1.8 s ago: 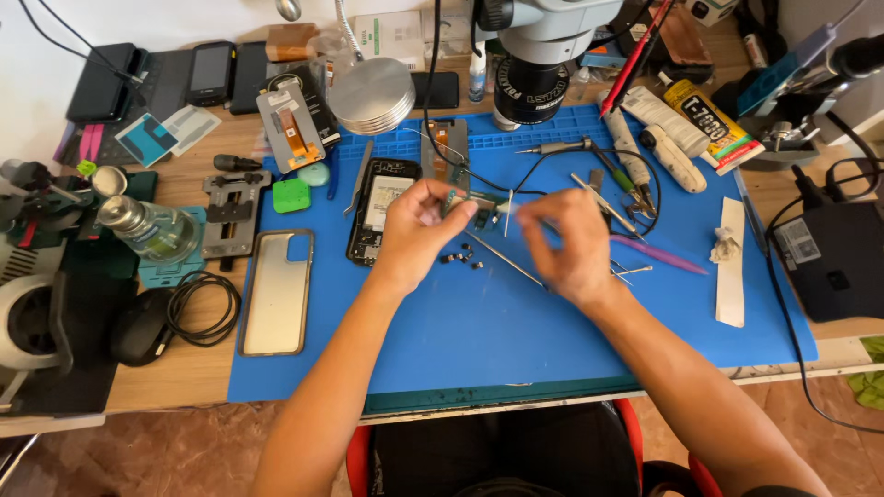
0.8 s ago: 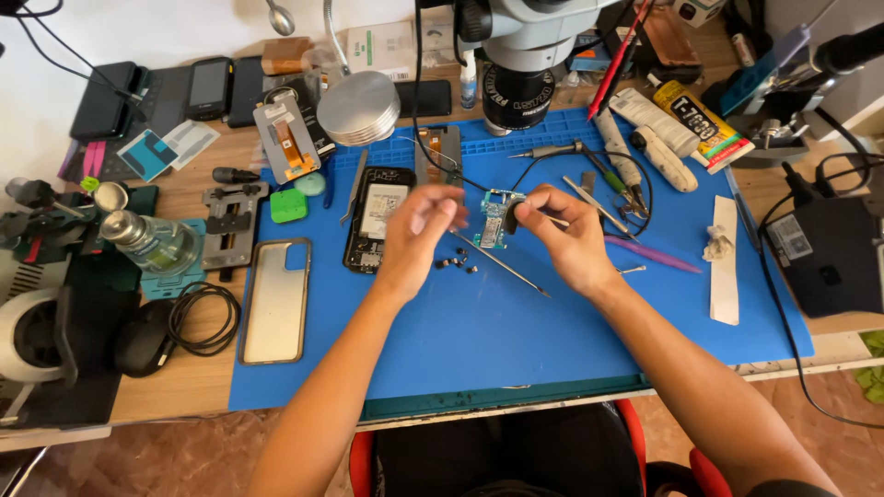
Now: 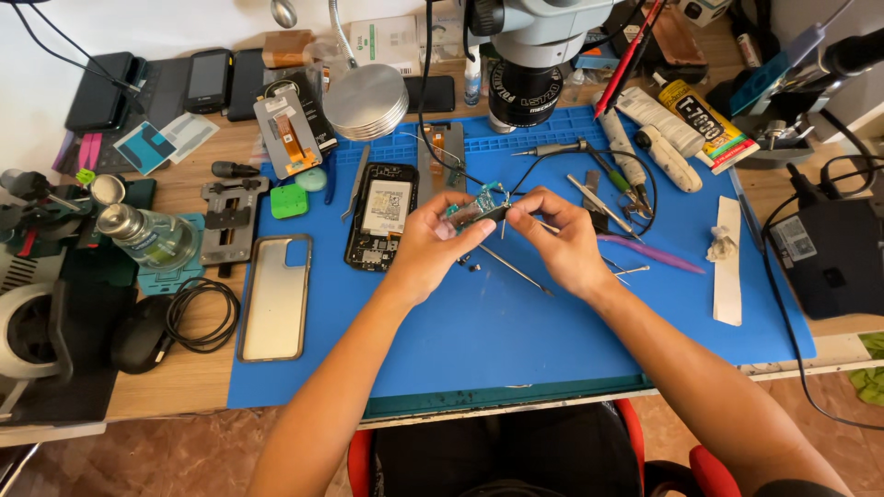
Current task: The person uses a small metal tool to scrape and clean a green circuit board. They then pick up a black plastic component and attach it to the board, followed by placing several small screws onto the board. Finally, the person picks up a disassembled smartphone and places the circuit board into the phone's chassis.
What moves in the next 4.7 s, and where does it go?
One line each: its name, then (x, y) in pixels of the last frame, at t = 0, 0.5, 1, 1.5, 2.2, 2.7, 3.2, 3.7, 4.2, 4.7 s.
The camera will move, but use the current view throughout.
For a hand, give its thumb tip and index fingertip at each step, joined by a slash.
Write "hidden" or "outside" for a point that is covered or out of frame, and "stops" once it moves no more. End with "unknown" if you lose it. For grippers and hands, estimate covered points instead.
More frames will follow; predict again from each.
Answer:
cotton swab: (544, 225) (512, 208) (494, 220) (494, 221) (492, 224) (498, 214) stops
left hand: (495, 227)/(483, 204) (472, 215)/(467, 203) (470, 218)/(466, 212) (469, 223)/(468, 215) stops
right hand: (510, 214)/(509, 218) (509, 214)/(514, 204) (496, 225)/(496, 220) (499, 226)/(500, 223) (497, 230)/(496, 226) (503, 221)/(502, 216) stops

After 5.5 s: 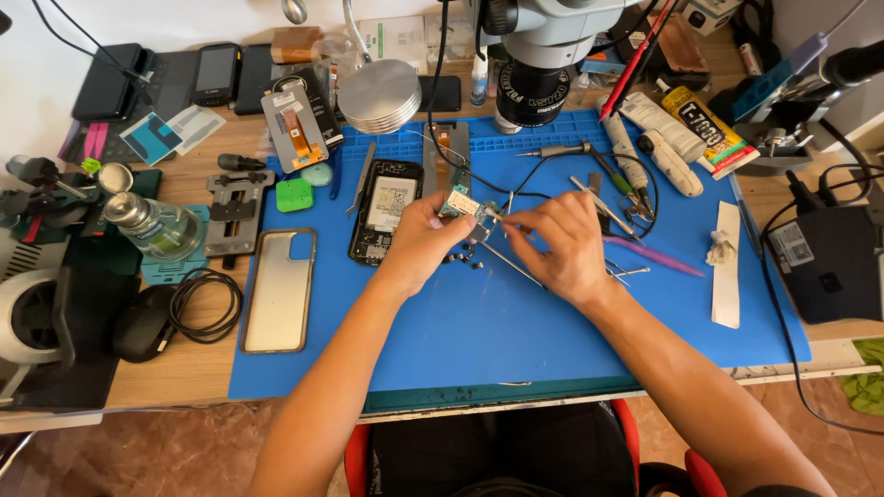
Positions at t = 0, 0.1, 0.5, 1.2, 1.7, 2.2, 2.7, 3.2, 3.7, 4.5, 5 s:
left hand: (473, 225)/(476, 214) (473, 226)/(476, 215) (468, 209)/(466, 196) (475, 220)/(472, 212) stops

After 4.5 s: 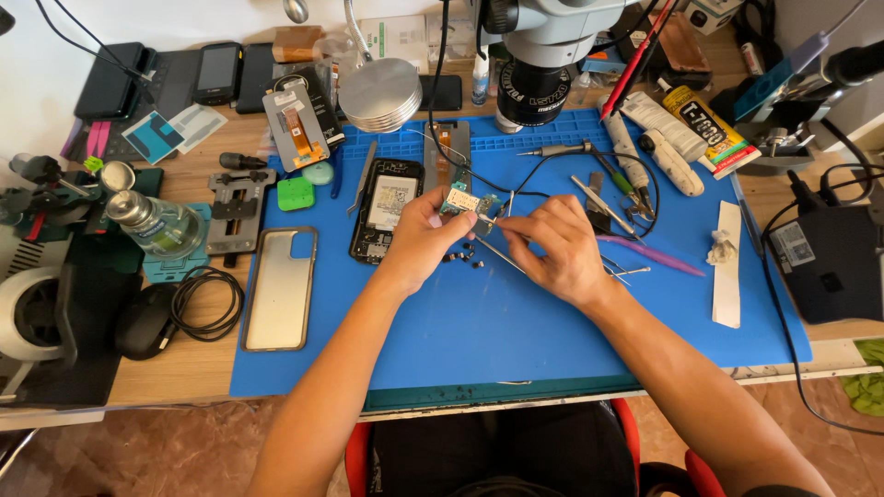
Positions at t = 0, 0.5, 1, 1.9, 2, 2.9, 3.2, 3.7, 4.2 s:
green circuit board: (471, 203) (470, 203) (471, 205) (471, 206) (473, 207) (459, 180) (464, 192) (473, 201) (472, 202)
cotton swab: (495, 221) (493, 221) (498, 216) (501, 215) (505, 211) (508, 204) (498, 220) (485, 230) (484, 230)
left hand: (474, 219)/(472, 212) (473, 217)/(474, 210) (474, 218)/(474, 212) (473, 221)/(474, 213) (475, 222)/(475, 213) (465, 194)/(455, 191) (469, 196)/(460, 200) (472, 203)/(465, 207) (471, 202)/(465, 205)
right hand: (505, 228)/(501, 224) (506, 228)/(502, 225) (510, 224)/(505, 217) (512, 221)/(506, 219) (516, 217)/(508, 213) (521, 214)/(516, 205) (506, 224)/(502, 217) (496, 233)/(494, 232) (494, 235)/(494, 233)

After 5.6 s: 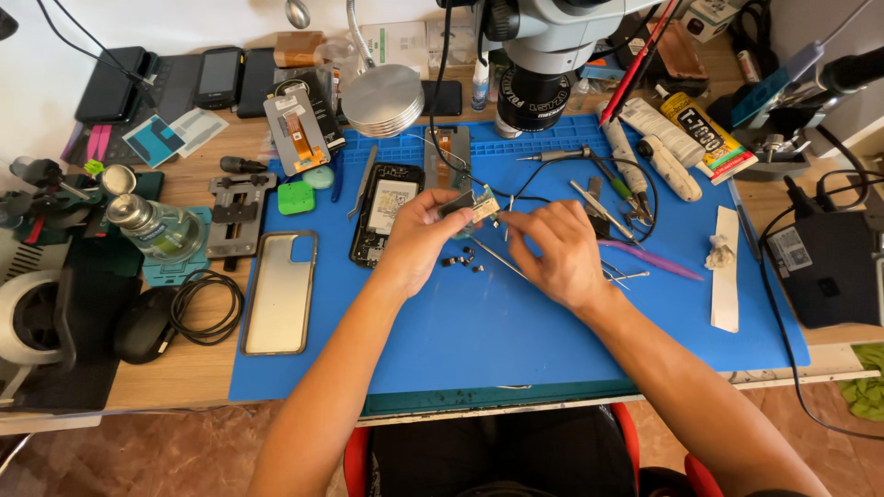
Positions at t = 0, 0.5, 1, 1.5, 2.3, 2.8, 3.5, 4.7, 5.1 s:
green circuit board: (471, 210) (481, 211) (479, 211) (475, 210) (477, 210) (478, 212) (490, 209) (465, 202) (476, 213)
cotton swab: (499, 218) (501, 220) (503, 218) (502, 214) (497, 220) (497, 222) (543, 192) (522, 201) (514, 207)
left hand: (476, 214)/(468, 199) (473, 209)/(465, 206) (472, 208)/(463, 207) (470, 206)/(460, 207) (470, 208)/(460, 208) (470, 208)/(462, 208) (482, 227)/(488, 232) (473, 213)/(451, 223) (496, 226)/(475, 234)
right hand: (510, 223)/(502, 218) (506, 229)/(503, 226) (510, 227)/(506, 226) (511, 225)/(509, 225) (509, 230)/(502, 225) (509, 229)/(502, 227) (550, 200)/(545, 192) (524, 215)/(532, 200) (519, 215)/(520, 209)

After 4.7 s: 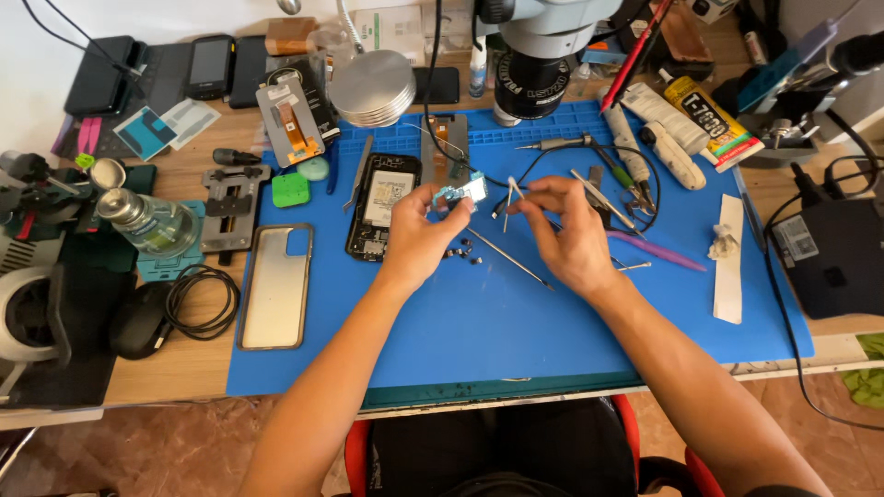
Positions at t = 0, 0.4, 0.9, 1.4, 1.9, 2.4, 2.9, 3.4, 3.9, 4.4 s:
green circuit board: (461, 193) (473, 205) (475, 205) (467, 198) (469, 197) (478, 202) (455, 183) (411, 160) (404, 168) (486, 258)
cotton swab: (519, 192) (512, 198) (493, 213) (498, 209) (503, 205) (501, 208) (529, 189) (522, 208) stops
left hand: (470, 204)/(448, 215) (493, 217)/(473, 226) (487, 215)/(471, 220) (479, 209)/(466, 212) (485, 203)/(473, 213) (490, 215)/(482, 213) (467, 195)/(460, 194) (424, 169)/(416, 162) (418, 167)/(401, 160) (499, 263)/(488, 247)
right hand: (522, 206)/(530, 191) (517, 206)/(518, 200) (504, 221)/(498, 219) (508, 216)/(501, 214) (509, 212)/(506, 205) (508, 217)/(505, 211) (536, 189)/(538, 187) (537, 197)/(531, 192) (661, 214)/(659, 250) (503, 279)/(500, 252)

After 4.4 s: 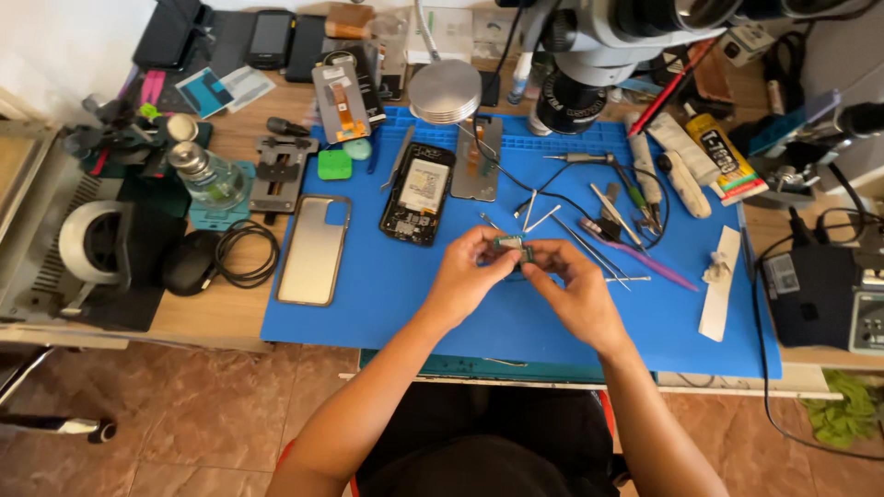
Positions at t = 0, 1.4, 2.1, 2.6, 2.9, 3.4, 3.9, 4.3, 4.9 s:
green circuit board: (511, 250) (558, 246) (560, 243) (559, 244) (559, 244) (566, 235) (475, 230) (433, 209) (429, 207)
opened smartphone with white battery: (418, 193) (412, 195) (376, 202) (368, 201) (376, 201) (383, 200) stops
left hand: (522, 256)/(514, 240) (423, 204)/(384, 166) (388, 223)/(350, 189) (376, 226)/(343, 189) (388, 222)/(350, 187) (396, 195)/(401, 189) (469, 237)/(479, 215) (430, 218)/(445, 195) (408, 212)/(435, 195)
right hand: (523, 270)/(524, 246) (571, 253)/(571, 233) (571, 250)/(572, 233) (571, 250)/(572, 234) (571, 251)/(571, 233) (578, 242)/(582, 231) (490, 237)/(488, 221) (481, 230)/(480, 223) (481, 238)/(481, 233)

